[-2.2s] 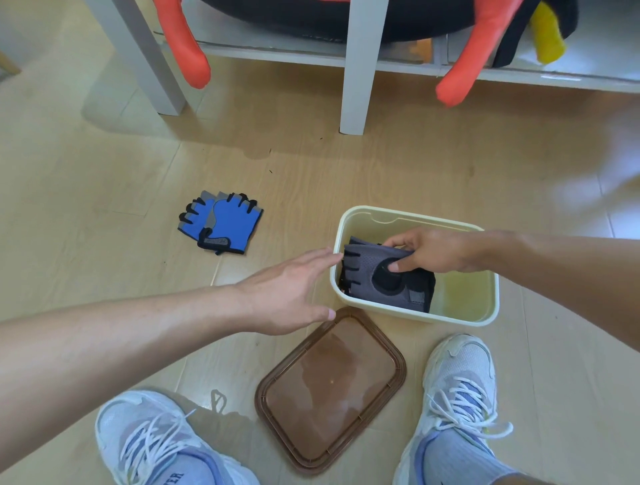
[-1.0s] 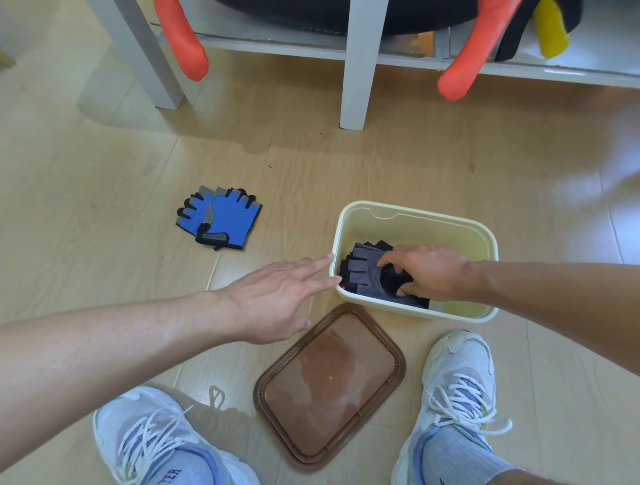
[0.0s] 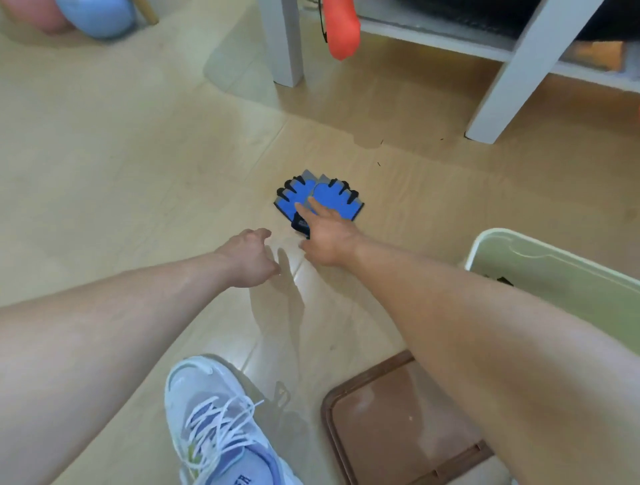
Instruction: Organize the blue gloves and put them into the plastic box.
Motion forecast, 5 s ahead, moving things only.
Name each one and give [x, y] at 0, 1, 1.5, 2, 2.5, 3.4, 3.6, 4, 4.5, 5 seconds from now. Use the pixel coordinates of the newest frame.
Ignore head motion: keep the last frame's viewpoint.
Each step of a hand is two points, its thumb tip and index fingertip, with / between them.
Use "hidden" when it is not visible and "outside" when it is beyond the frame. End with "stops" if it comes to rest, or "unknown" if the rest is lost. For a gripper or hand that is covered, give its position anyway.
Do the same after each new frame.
blue fingerless glove: [336, 201] [533, 319] [536, 313] [508, 292] [470, 269] [477, 294] [465, 302] [472, 315] [477, 306] [477, 309]
blue fingerless glove: [294, 196] [442, 248] [398, 272] [425, 242] [411, 239] hidden hidden hidden hidden [449, 252]
left hand: [279, 265]/[269, 228] [467, 219]/[475, 251] [428, 260]/[417, 257] [463, 313]/[463, 268] [440, 274]/[482, 274] [433, 284]/[477, 237] [423, 285]/[464, 237] [447, 274]/[453, 276] [482, 321]/[479, 275] [472, 281]/[478, 273]
right hand: [307, 245]/[302, 207] [491, 286]/[489, 276] [525, 287]/[545, 259] [516, 279]/[527, 268] [474, 321]/[464, 281] [485, 302]/[474, 260] [468, 325]/[456, 305] [491, 315]/[512, 315] [512, 313]/[542, 271] [538, 307]/[549, 298]

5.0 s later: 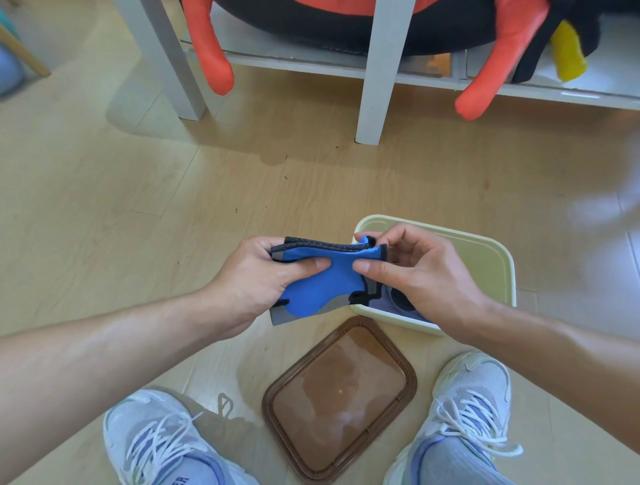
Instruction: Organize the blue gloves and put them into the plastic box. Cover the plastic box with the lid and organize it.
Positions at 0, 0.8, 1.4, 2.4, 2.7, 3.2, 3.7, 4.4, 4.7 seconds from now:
blue fingerless glove: [326, 282] [347, 320] [340, 323] [399, 276] [394, 283] [389, 286] [394, 278] stops
blue fingerless glove: [318, 243] [305, 351] [297, 357] hidden hidden hidden hidden hidden hidden
brown plastic lid: [340, 398] [340, 398] [340, 398] [340, 398] [340, 398] [340, 398] [340, 398] [331, 413] [245, 345]
left hand: [324, 261]/[330, 254] [347, 270]/[367, 290] [342, 274]/[350, 290] [342, 277]/[337, 257] [326, 281]/[325, 268] [335, 301]/[338, 288] [264, 375]/[266, 363] [269, 301]/[272, 301] [259, 231]/[260, 229]
right hand: [361, 269]/[376, 261] [353, 280]/[369, 267] [352, 292]/[364, 281] [420, 269]/[424, 258] [403, 280]/[403, 266] [406, 310]/[396, 292] [335, 359]/[310, 342] [290, 356]/[289, 350] [258, 323]/[243, 313]

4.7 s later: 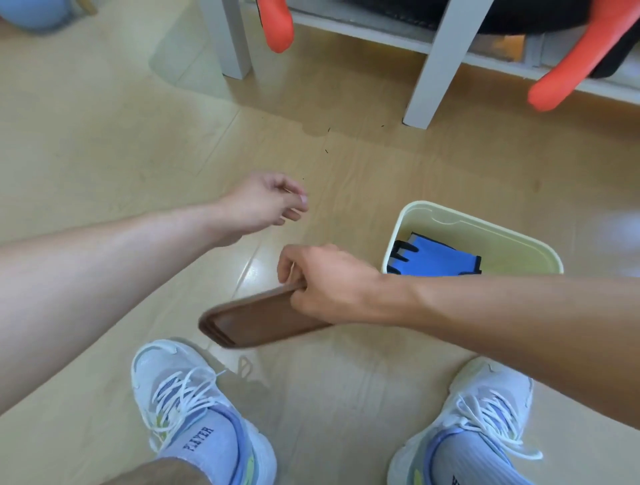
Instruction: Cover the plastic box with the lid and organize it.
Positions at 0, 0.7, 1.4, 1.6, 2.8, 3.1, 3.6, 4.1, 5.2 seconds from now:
cream plastic box: [473, 252] [473, 252] [408, 260] [385, 257] [382, 277] [381, 279] [385, 277] [384, 224] [363, 270]
brown plastic lid: [280, 313] [462, 256] [408, 235] [386, 225] [389, 226] [392, 229] [394, 227] [393, 174] [378, 219]
left hand: [305, 201]/[305, 200] [392, 245]/[382, 217] [331, 221]/[329, 200] [312, 219]/[308, 201] [370, 265]/[346, 176] [368, 254]/[312, 178] [360, 234]/[321, 189] [325, 183]/[325, 194] [310, 219]/[303, 227]
right hand: [298, 293]/[283, 282] [437, 307]/[436, 287] [484, 215]/[492, 215] [456, 194]/[462, 197] [418, 216]/[440, 184] [462, 212]/[481, 208] [463, 230]/[466, 253] [455, 173]/[456, 192] [449, 199]/[443, 214]

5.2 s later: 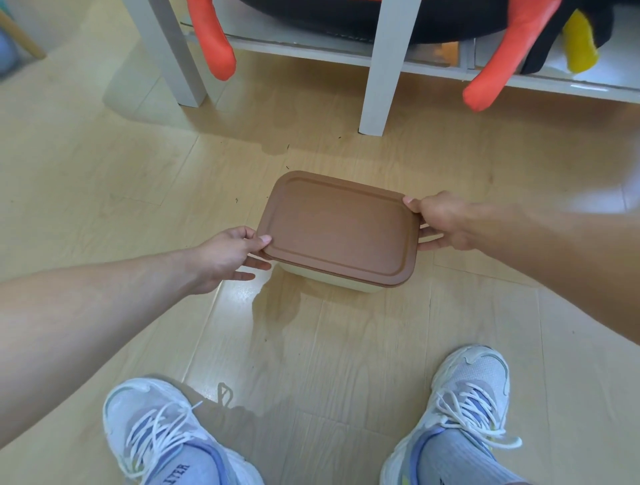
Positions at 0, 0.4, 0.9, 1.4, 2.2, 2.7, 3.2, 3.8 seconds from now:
cream plastic box: [330, 280] [355, 300] hidden hidden hidden hidden [358, 283] [360, 212]
brown plastic lid: [339, 228] [353, 249] [357, 262] [363, 265] [359, 263] [360, 264] [361, 231] [365, 163]
left hand: [271, 236]/[265, 246] [294, 279]/[288, 285] [293, 229]/[295, 242] [319, 248]/[308, 220] [369, 325]/[386, 281] [370, 322]/[390, 280] [325, 266]/[366, 234] [306, 224]/[298, 169]
right hand: [404, 200]/[401, 215] [396, 194]/[399, 207] [394, 194]/[398, 207] [396, 192]/[402, 206] [397, 195]/[406, 218] [398, 194]/[406, 217] [422, 201]/[430, 214] [427, 177]/[427, 191]

